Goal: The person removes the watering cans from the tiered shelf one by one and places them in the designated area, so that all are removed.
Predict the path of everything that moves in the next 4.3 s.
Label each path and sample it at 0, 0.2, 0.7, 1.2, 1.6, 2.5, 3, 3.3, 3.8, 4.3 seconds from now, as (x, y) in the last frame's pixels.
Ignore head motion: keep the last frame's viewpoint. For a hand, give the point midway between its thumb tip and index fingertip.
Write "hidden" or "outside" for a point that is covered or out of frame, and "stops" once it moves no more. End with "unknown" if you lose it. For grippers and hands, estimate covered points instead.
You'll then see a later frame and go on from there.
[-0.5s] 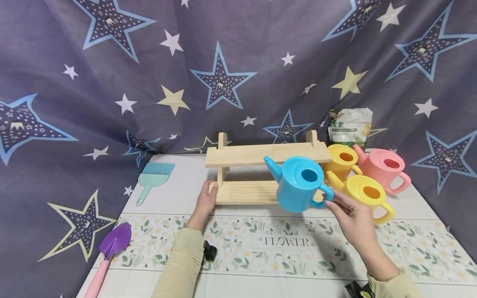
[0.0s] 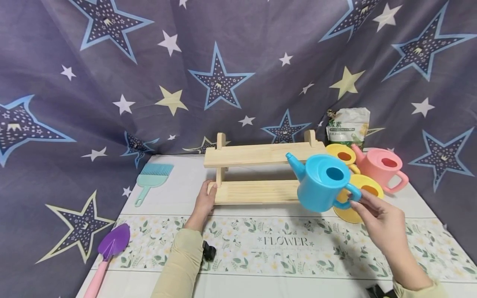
blue watering can: (324, 183) (338, 180) (381, 172) (423, 175) (434, 183) (417, 201) (409, 207) stops
right hand: (346, 195) (362, 193) (409, 187) (453, 197) (463, 205) (444, 214) (430, 216) (430, 217) (432, 219) (441, 219)

